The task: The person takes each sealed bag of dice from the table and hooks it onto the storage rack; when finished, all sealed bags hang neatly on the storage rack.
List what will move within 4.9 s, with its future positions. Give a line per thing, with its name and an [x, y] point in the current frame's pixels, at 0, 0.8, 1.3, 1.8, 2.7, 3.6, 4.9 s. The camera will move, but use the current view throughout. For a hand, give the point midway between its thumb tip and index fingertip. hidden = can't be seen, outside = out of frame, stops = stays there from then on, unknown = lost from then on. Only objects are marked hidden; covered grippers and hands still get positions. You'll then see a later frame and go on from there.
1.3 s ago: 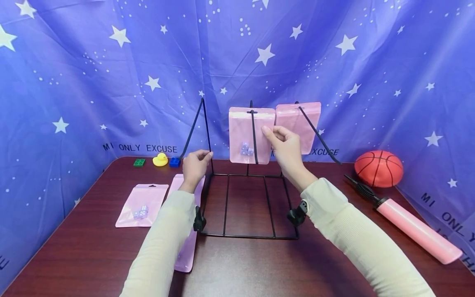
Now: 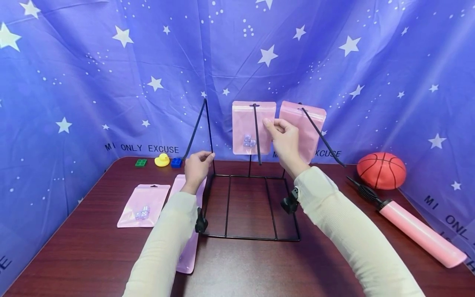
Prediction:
right hand: [268, 120] [269, 125] [273, 128] [279, 136] [303, 169] [296, 173] [285, 170]

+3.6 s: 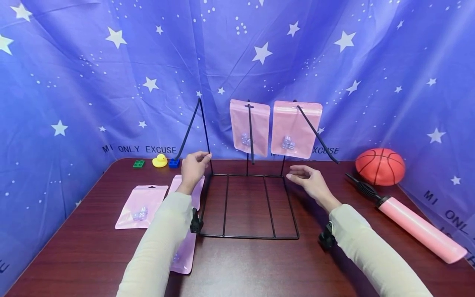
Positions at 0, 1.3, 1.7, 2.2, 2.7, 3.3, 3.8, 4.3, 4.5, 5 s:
left hand: [214, 154] [207, 156] [203, 165] [190, 178] [167, 195] [149, 206] [130, 198] [132, 194] [134, 193] [137, 195]
right hand: [293, 172] [282, 169] [284, 167] [284, 167] stops

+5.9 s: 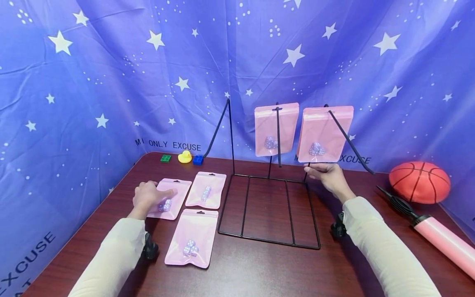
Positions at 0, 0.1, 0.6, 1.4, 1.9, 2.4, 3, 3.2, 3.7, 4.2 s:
pink sealed bag of dice: [168, 199] [168, 199] [164, 198] [158, 194] [158, 186] [178, 182] [233, 211] [255, 207] [280, 195] [283, 197]
left hand: [167, 191] [167, 192] [162, 190] [150, 179] [150, 171] [167, 171] [224, 199] [240, 194] [258, 178] [261, 178]

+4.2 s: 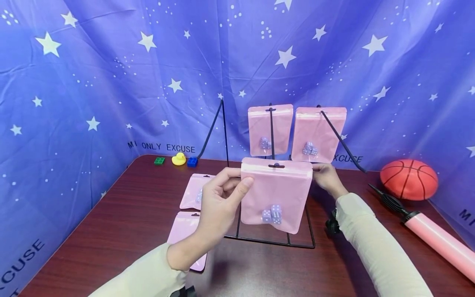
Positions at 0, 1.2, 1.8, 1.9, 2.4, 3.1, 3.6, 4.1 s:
pink sealed bag of dice: [275, 196] [271, 172] [271, 158] [271, 156] [271, 150] [269, 141] [269, 137] [269, 133]
left hand: [255, 178] [255, 159] [257, 149] [256, 147] [256, 141] [256, 130] [255, 126] [255, 122]

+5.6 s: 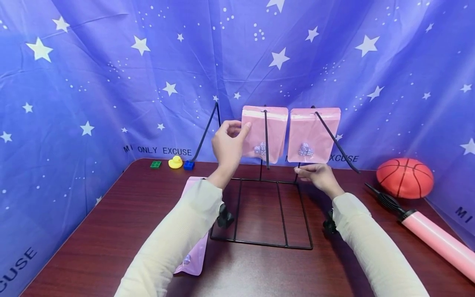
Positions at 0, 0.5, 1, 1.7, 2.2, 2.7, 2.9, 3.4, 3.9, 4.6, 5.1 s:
pink sealed bag of dice: [194, 251] [194, 251] [194, 251] [194, 251] [194, 251] [194, 251] [194, 251] [178, 245] [174, 247] stops
left hand: [249, 123] [246, 130] [224, 147] [187, 174] [177, 203] [180, 220] [181, 223] [182, 228] [178, 230] [176, 226] [177, 223]

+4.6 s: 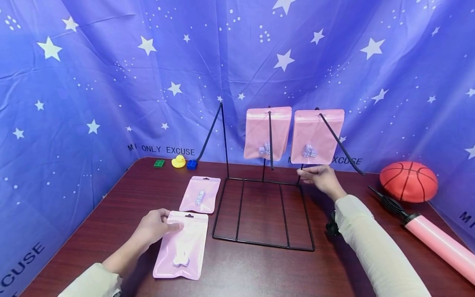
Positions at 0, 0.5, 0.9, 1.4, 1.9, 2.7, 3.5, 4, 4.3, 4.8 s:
pink sealed bag of dice: [182, 244] [185, 243] [192, 224] [195, 201] [197, 182] [204, 168] [213, 149] [217, 140] [219, 135] [219, 132]
left hand: [179, 225] [180, 222] [184, 209] [181, 183] [183, 165] [192, 151] [200, 133] [205, 124] [208, 120] [208, 115]

